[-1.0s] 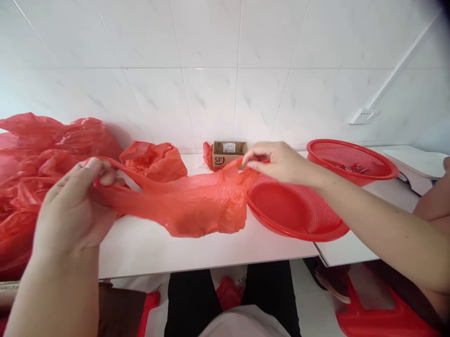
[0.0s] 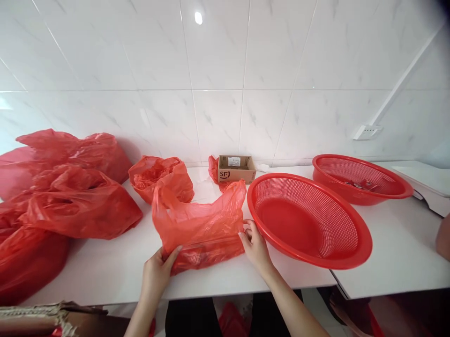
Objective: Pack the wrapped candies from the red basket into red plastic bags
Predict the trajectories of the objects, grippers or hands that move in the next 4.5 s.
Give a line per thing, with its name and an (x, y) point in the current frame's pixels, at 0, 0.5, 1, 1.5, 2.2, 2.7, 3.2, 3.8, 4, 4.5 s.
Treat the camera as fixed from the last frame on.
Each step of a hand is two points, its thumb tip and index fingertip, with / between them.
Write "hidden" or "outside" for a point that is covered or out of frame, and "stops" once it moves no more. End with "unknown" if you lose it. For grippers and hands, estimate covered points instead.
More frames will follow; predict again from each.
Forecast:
red plastic bag: (202, 232) (197, 247) (185, 246) (191, 221) (200, 240) (196, 244) (199, 231) (198, 245) (202, 235) (217, 236)
left hand: (182, 243)/(177, 253) (172, 214)/(172, 211) (127, 203)/(132, 197) (151, 174)/(152, 152) (175, 177)/(167, 159) (172, 179)/(164, 162) unknown
right hand: (239, 230)/(239, 223) (223, 200)/(228, 192) (217, 172)/(217, 164) (231, 139)/(224, 127) (244, 214)/(236, 200) (257, 278)/(258, 266) (248, 183)/(249, 187) (209, 194)/(203, 184) (204, 199)/(201, 189) (207, 186)/(202, 196)

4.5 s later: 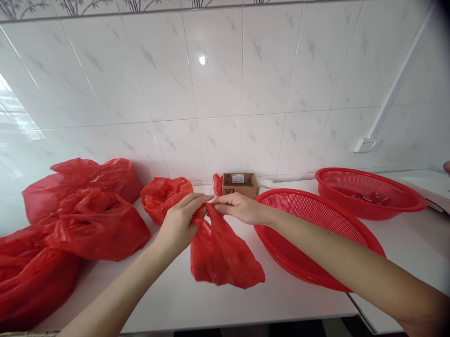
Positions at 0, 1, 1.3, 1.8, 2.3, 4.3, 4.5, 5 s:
red plastic bag: (224, 255) (224, 253) (218, 244) (225, 255) (212, 265) hidden hidden hidden
red plastic basket: (370, 194) (370, 194) (370, 194) (370, 194) (370, 194) (370, 194) (378, 188) (393, 156)
left hand: (204, 209)/(215, 202) (217, 212)/(210, 232) (214, 212)/(217, 215) (213, 221)/(214, 216) (210, 222)/(213, 222) unknown
right hand: (213, 206)/(208, 215) (212, 201)/(212, 203) (220, 211)/(219, 208) (221, 226)/(219, 216) (215, 222)/(223, 231) (370, 209)/(382, 204) (366, 207)/(379, 205) (394, 191)/(403, 188)

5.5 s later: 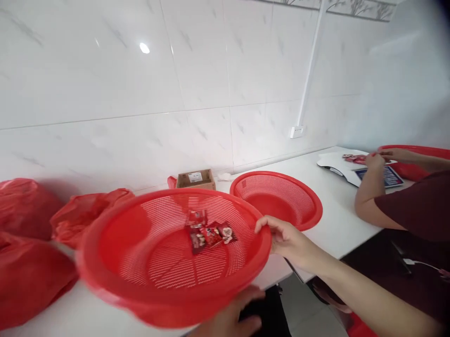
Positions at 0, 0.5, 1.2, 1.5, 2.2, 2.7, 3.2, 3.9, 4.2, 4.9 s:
red plastic bag: hidden hidden hidden (55, 197) (169, 271) (162, 276) (177, 263) (186, 278) (171, 267) (180, 271)
red plastic basket: (177, 253) (227, 215) (216, 208) stops
left hand: outside/(256, 309) (71, 241)/(76, 234) (89, 222)/(84, 219) (49, 198)/(41, 197) (149, 268)/(154, 272) (168, 288)/(166, 277) (99, 293)/(104, 302) (169, 275)/(173, 276) (123, 282)/(131, 276) (128, 272)/(139, 260)
right hand: (259, 245)/(257, 235) (263, 233)/(267, 221) (221, 258)/(224, 237) (218, 267)/(217, 253) (187, 260)/(191, 262) (161, 286)/(165, 270) (208, 244)/(208, 243) (200, 264)/(204, 278) (231, 251)/(232, 254) (215, 276)/(200, 258)

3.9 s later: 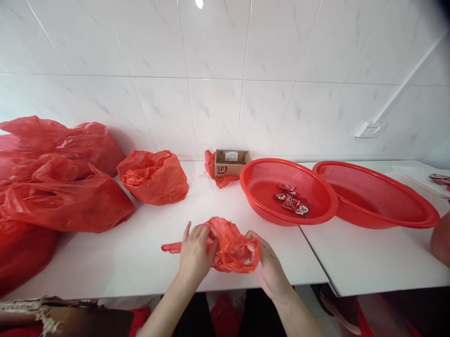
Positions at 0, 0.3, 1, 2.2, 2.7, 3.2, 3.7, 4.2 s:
red plastic bag: (226, 246) (212, 232) (217, 238) (226, 256) (232, 270) (243, 270) (241, 270) (237, 270)
handful of wrapped candies: (289, 202) (289, 202) (289, 202) (289, 202) (283, 216) (252, 217) (232, 265) (232, 265)
handful of wrapped candies: (302, 210) (302, 210) (302, 210) (302, 210) (302, 210) (302, 210) (302, 210) (296, 219)
left hand: (207, 237)/(211, 240) (170, 229)/(176, 226) (178, 223)/(184, 216) (193, 242)/(194, 234) (198, 247)/(197, 232) (207, 243)/(201, 228) (209, 247)/(200, 229) (206, 249)/(197, 231)
right hand: (248, 241)/(250, 255) (275, 239)/(275, 242) (247, 254)/(234, 233) (282, 222)/(273, 218) (290, 231)/(276, 206) (251, 222)/(248, 215) (278, 219)/(272, 207) (299, 228)/(294, 224)

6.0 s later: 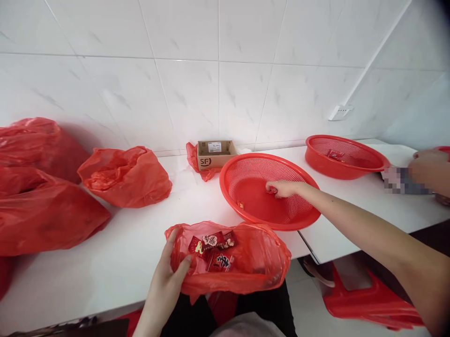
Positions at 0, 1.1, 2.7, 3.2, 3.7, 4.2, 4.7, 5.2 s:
red plastic bag: (226, 259) (224, 257) (212, 262) (211, 257) (201, 217) (199, 215) (175, 225) (194, 238)
red plastic basket: (270, 191) (270, 191) (320, 203) (331, 202) stops
red wrapped candy packet: (271, 190) (228, 249) (228, 249) (228, 249) hidden hidden hidden hidden
left hand: (192, 249)/(180, 228) (187, 255)/(177, 233) (151, 245)/(156, 250) (166, 224)/(160, 197) (138, 186)/(138, 185) (131, 196)/(130, 201) (205, 182)/(203, 170) (190, 175)/(194, 192)
right hand: (278, 199)/(270, 192) (244, 189)/(250, 193) (307, 227)/(312, 231) (262, 232)/(258, 227) (257, 168)/(254, 156) (232, 146)/(230, 135) (175, 163)/(170, 155) (200, 180)/(196, 178)

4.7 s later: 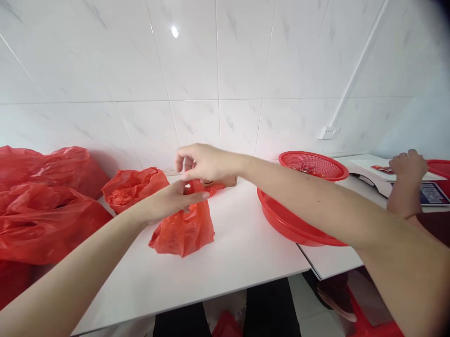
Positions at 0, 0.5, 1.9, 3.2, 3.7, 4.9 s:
red plastic bag: (183, 227) (197, 241) (205, 239) (197, 234) (200, 245) (197, 244)
left hand: (206, 194)/(205, 185) (195, 189)/(197, 203) (191, 203)/(203, 193) (200, 216)/(205, 212) (200, 224)/(204, 229) (201, 217)/(205, 225)
right hand: (184, 179)/(181, 174) (202, 193)/(199, 191) (201, 193)/(203, 203) (207, 226)/(205, 210) (207, 230)/(207, 233) (209, 227)/(201, 223)

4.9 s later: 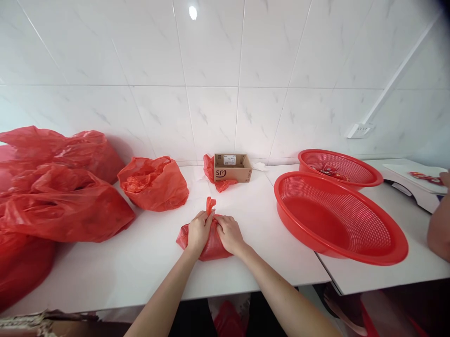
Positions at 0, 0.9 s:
red plastic bag: (207, 240) (218, 231)
left hand: (214, 213)/(217, 220) (199, 207)/(209, 207)
right hand: (220, 223)/(212, 218) (233, 193)/(222, 197)

